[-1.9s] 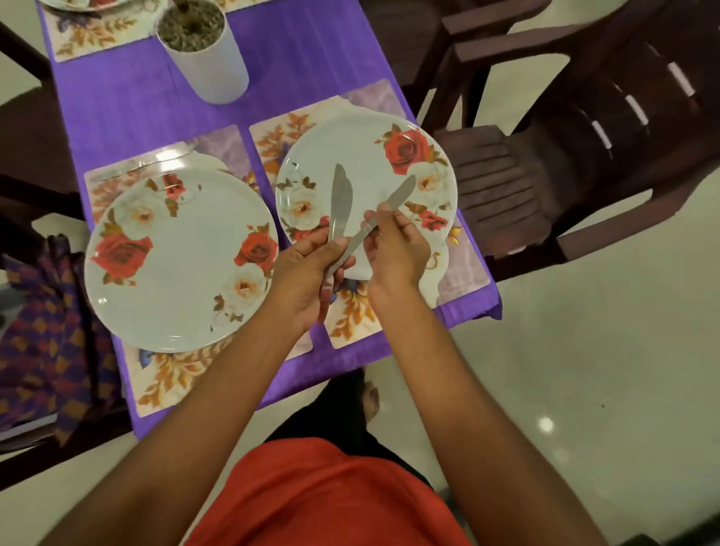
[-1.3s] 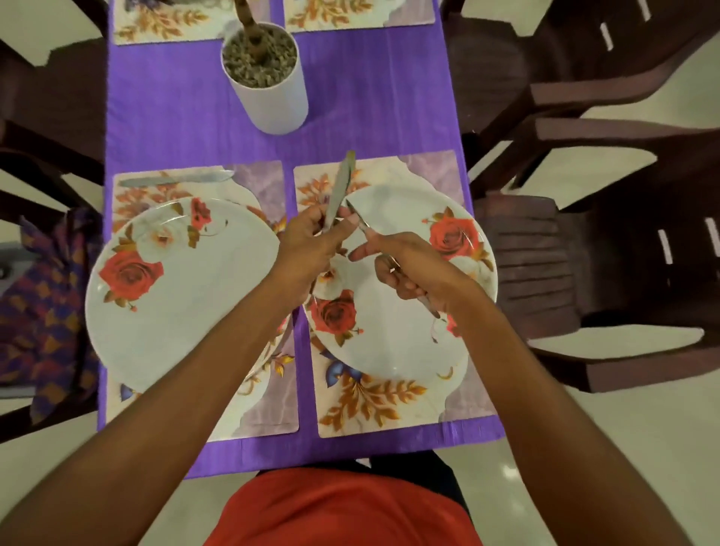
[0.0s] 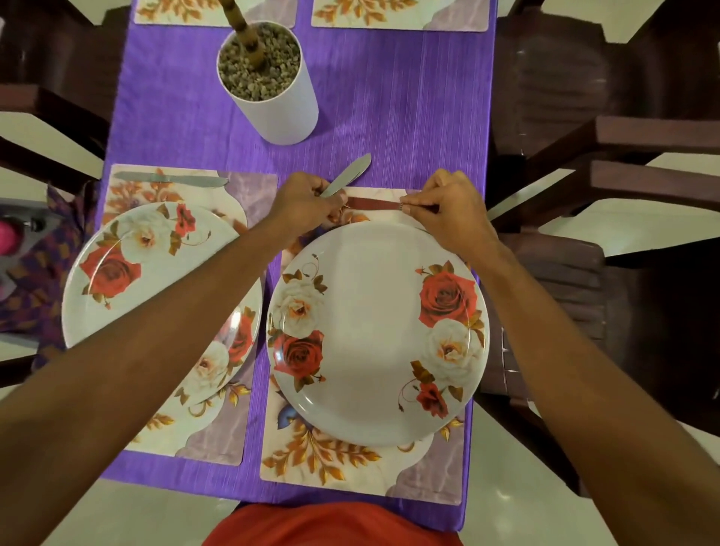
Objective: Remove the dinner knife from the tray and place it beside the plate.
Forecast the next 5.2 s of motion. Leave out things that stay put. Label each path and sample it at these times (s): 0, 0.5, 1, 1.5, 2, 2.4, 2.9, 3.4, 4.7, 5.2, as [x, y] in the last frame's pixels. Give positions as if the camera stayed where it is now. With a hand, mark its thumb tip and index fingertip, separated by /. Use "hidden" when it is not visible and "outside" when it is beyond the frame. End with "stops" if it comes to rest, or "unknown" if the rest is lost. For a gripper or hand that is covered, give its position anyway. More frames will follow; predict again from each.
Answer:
steel dinner knife: [385, 205] [397, 204] [399, 202] [408, 201] [408, 201] [408, 201] hidden hidden hidden hidden
steel dinner knife: hidden hidden hidden hidden [633, 428] outside outside outside outside outside
steel dinner knife: [333, 188] [330, 186] [331, 183] [384, 239] [613, 407] outside outside outside outside outside
left hand: [346, 191]/[337, 197] [345, 191]/[336, 191] [346, 190]/[334, 189] [383, 235]/[398, 238] [628, 424]/[622, 412] outside outside outside outside outside
right hand: [407, 204]/[406, 191] [441, 203]/[448, 200] [443, 203]/[449, 198] [458, 246]/[453, 242] [653, 410]/[632, 414] outside outside outside outside outside

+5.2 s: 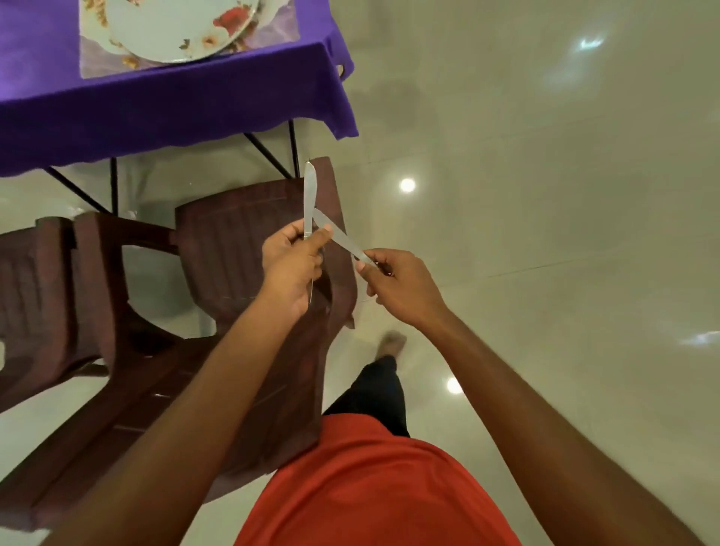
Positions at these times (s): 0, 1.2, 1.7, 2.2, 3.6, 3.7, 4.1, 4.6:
steel dinner knife: [351, 245] outside outside outside outside stops
steel dinner knife: [308, 225] outside [283, 5] [274, 19] [280, 30] stops
left hand: [330, 231]/[326, 227] outside [297, 2]/[294, 6] [283, 21]/[276, 25] [289, 32]/[278, 34] stops
right hand: [359, 258]/[350, 264] outside outside outside stops

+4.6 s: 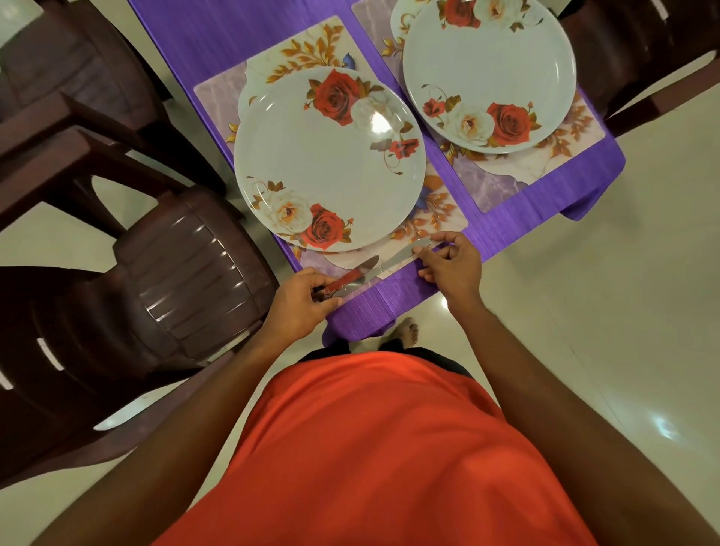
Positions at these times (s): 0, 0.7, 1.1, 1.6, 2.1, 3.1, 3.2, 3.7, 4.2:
steel dinner knife: [341, 281] [528, 211] [588, 204] [557, 158] [539, 162] [537, 170] [536, 170] [542, 167] [543, 166]
left hand: [341, 298]/[338, 284] [514, 229]/[526, 233] [594, 209]/[602, 208] [556, 153]/[556, 158] [515, 165]/[521, 170] [521, 181]/[511, 179] stops
right hand: [419, 248]/[433, 242] [527, 211]/[522, 224] [592, 182]/[575, 187] [573, 165]/[559, 160] [568, 166]/[559, 156] [564, 165]/[553, 149] [566, 160]/[556, 148] [575, 153]/[570, 143] [574, 153]/[571, 142]

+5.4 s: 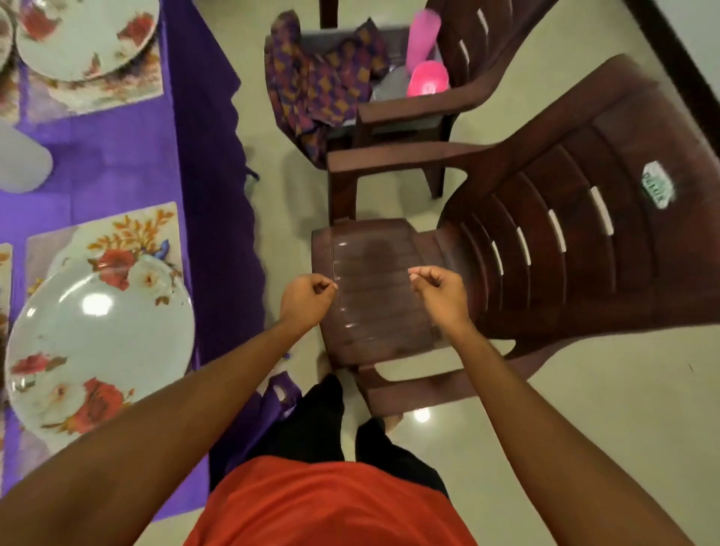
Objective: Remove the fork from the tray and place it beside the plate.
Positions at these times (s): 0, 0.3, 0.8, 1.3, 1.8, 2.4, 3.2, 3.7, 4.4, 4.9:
checkered cloth: [321, 84] [321, 84] [321, 84] [319, 88] [316, 95] [315, 95] [313, 99] [315, 100] [314, 87] [314, 87]
steel fork: hidden hidden hidden hidden hidden hidden [394, 78] [383, 85] [345, 41] [325, 133]
left hand: [334, 287]/[336, 293] [330, 184]/[331, 192] [341, 105]/[342, 104] [363, 107]/[350, 72] [339, 95]/[338, 75] [350, 85]/[340, 88] [344, 92]/[343, 94] [352, 91]/[349, 86] [346, 20]/[355, 26] [330, 121]/[337, 120]
right hand: [415, 279]/[409, 274] [397, 176]/[394, 174] [392, 82]/[399, 97] [395, 92]/[392, 92] [377, 94]/[387, 60] [388, 80]/[391, 63] [397, 77]/[395, 70] [385, 85]/[385, 84] [345, 37]/[343, 50] [336, 126]/[333, 145]

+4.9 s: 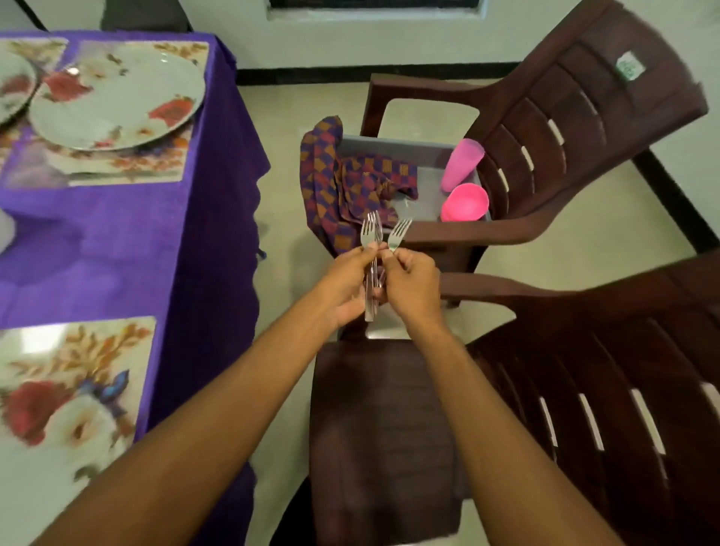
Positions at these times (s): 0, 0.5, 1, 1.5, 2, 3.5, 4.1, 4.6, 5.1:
steel fork: [390, 250] [308, 415] [94, 446] [56, 359] [72, 360] stops
steel fork: [370, 261] [229, 419] [4, 399] outside [2, 337] outside outside outside outside
left hand: [379, 247]/[389, 250] [240, 391]/[245, 401] [27, 417]/[29, 437] [15, 351]/outside [14, 347]/[12, 359] outside outside outside outside
right hand: [385, 254]/[377, 276] [308, 420]/[307, 383] [82, 445]/[82, 418] [67, 362]/[72, 345] [86, 362]/[98, 344] outside outside outside outside

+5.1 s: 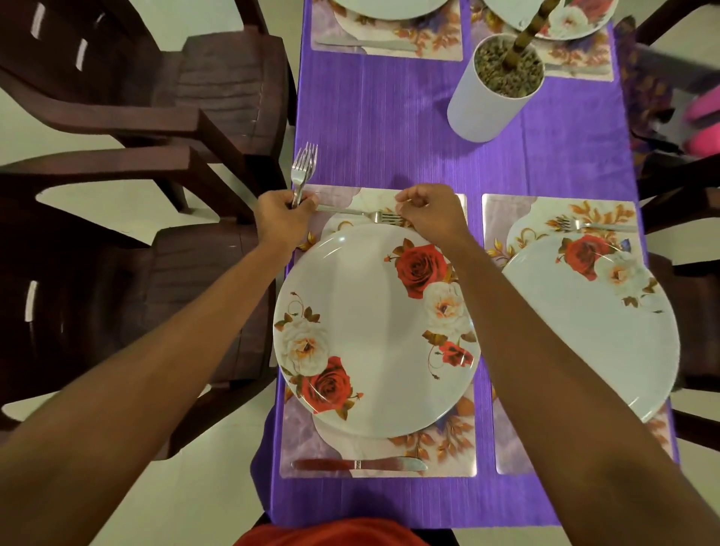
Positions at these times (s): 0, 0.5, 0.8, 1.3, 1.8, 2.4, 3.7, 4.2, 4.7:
steel fork: [298, 189] [312, 200] [318, 204] [313, 201] [330, 300] [154, 494] outside outside outside
steel fork: hidden hidden hidden hidden hidden [169, 493] outside outside outside
left hand: [316, 196]/[311, 196] [324, 213]/[314, 214] [323, 219]/[316, 217] [320, 216]/[316, 205] [329, 307]/[340, 304] [159, 512]/[176, 492] outside outside outside
right hand: [401, 206]/[398, 201] [399, 213]/[398, 205] [399, 213]/[401, 204] [417, 204]/[414, 201] [378, 326]/[372, 319] [187, 474]/[152, 503] outside outside outside

